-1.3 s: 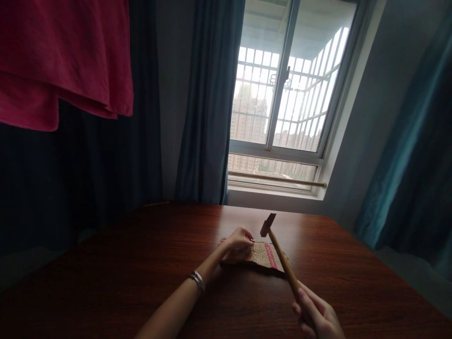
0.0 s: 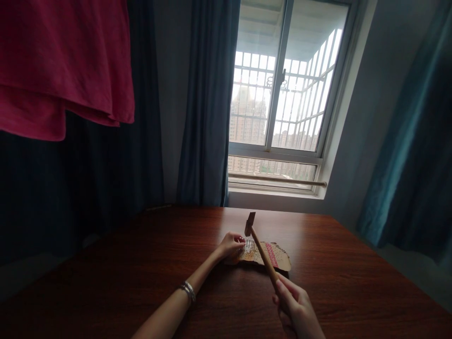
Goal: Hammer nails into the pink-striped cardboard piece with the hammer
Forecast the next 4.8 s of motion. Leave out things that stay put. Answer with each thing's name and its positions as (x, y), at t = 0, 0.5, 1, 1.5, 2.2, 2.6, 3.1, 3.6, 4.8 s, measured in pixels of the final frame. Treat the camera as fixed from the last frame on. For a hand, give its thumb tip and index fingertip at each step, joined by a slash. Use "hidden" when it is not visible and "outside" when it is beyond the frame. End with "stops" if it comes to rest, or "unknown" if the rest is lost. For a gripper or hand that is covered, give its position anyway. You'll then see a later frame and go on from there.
wooden-handled hammer: (265, 258) (263, 259) (263, 258) (261, 262) (258, 260) (263, 261) (270, 260) (272, 261) (272, 264)
right hand: (276, 278)/(268, 273) (274, 279)/(266, 274) (274, 278)/(267, 273) (272, 281)/(265, 274) (269, 281)/(262, 273) (275, 283)/(267, 275) (282, 283)/(273, 274) (283, 282)/(276, 275) (284, 287)/(276, 278)

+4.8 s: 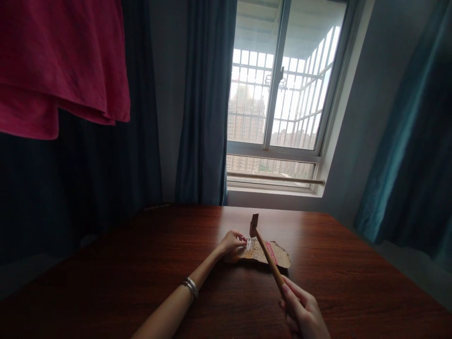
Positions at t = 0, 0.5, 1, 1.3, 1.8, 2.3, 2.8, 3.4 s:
right hand: (282, 284)/(274, 276) (286, 283)/(279, 275) (286, 284)/(278, 276) (284, 281)/(276, 273) (281, 280)/(273, 273) (279, 277)/(272, 270) (273, 276)/(266, 270) (273, 278)/(266, 271)

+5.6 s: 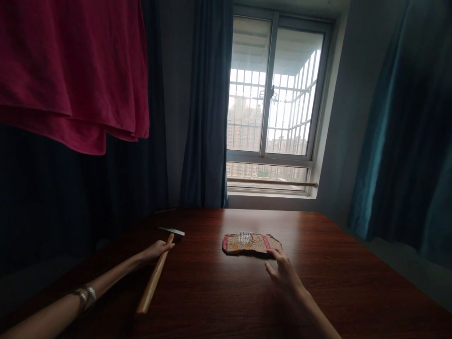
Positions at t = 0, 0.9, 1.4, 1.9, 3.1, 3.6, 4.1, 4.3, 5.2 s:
pink-striped cardboard piece: (251, 245) (249, 244) (247, 244) (248, 244) (248, 247) (248, 242) (248, 244) (249, 250) (286, 244)
right hand: (268, 263)/(265, 252) (256, 243)/(256, 238) stops

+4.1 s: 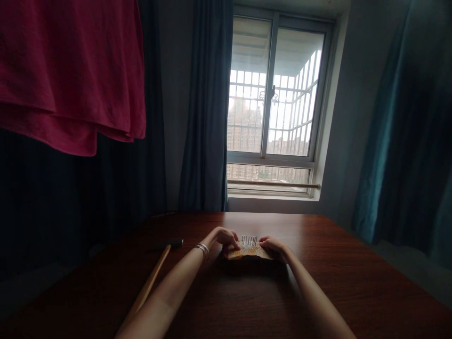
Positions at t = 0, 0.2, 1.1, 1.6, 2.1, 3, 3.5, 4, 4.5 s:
pink-striped cardboard piece: (251, 251) (252, 258) (292, 251) (345, 265) (344, 264) (343, 262) (343, 262) (345, 264) (308, 252)
left hand: (238, 250)/(236, 247) (235, 254)/(236, 250) (235, 228)/(235, 238) (237, 236)/(235, 239) (237, 241)/(236, 242) (235, 246)/(236, 239) (234, 248)/(235, 241) (234, 248)/(235, 242) (231, 245)/(232, 239)

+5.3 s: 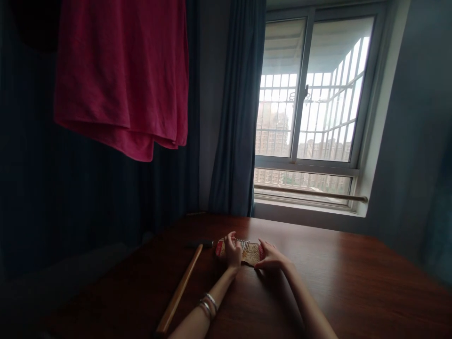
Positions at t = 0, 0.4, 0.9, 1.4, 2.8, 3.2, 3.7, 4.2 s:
metal nail: hidden hidden hidden (247, 240) (243, 259) stops
left hand: (235, 243)/(235, 231) (229, 242)/(233, 236) (233, 240)/(236, 240) (234, 240)/(236, 241) (235, 262)/(231, 262) (235, 242)/(236, 240) (236, 240)/(236, 240) unknown
right hand: (258, 270)/(259, 239) (256, 264)/(255, 235) (250, 241)/(244, 239) (248, 243)/(244, 244) (246, 266)/(250, 264) (248, 243)/(245, 245) (248, 240)/(246, 242) (245, 258)/(246, 257)

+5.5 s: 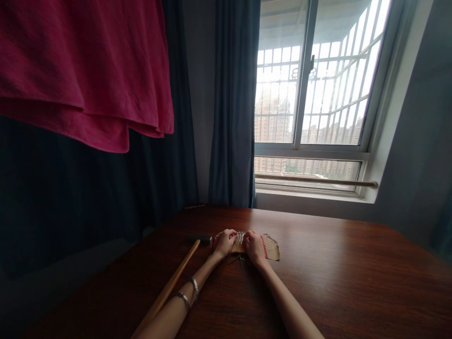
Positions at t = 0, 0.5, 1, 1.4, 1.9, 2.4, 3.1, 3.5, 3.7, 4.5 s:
metal nail: (236, 234) (234, 230) (230, 256) (229, 265) (228, 277) stops
metal nail: hidden hidden hidden hidden (239, 236) (239, 234) (228, 265) (222, 272) stops
metal nail: hidden hidden hidden hidden (243, 236) (243, 235) (242, 259) (231, 273) stops
left hand: (237, 235)/(238, 236) (235, 230)/(236, 233) (233, 256)/(231, 256) (237, 247)/(234, 248) (239, 238)/(240, 237) (239, 236)/(240, 237) (225, 269)/(222, 267) (229, 259)/(223, 260) (228, 248)/(224, 250) (232, 251)/(228, 254)
right hand: (248, 239)/(245, 240) (248, 236)/(245, 237) (242, 252)/(244, 249) (242, 245)/(242, 245) (245, 238)/(242, 239) (246, 236)/(243, 237) (248, 269)/(249, 266) (248, 263)/(250, 261) (253, 259)/(255, 257) (252, 260)/(252, 229)

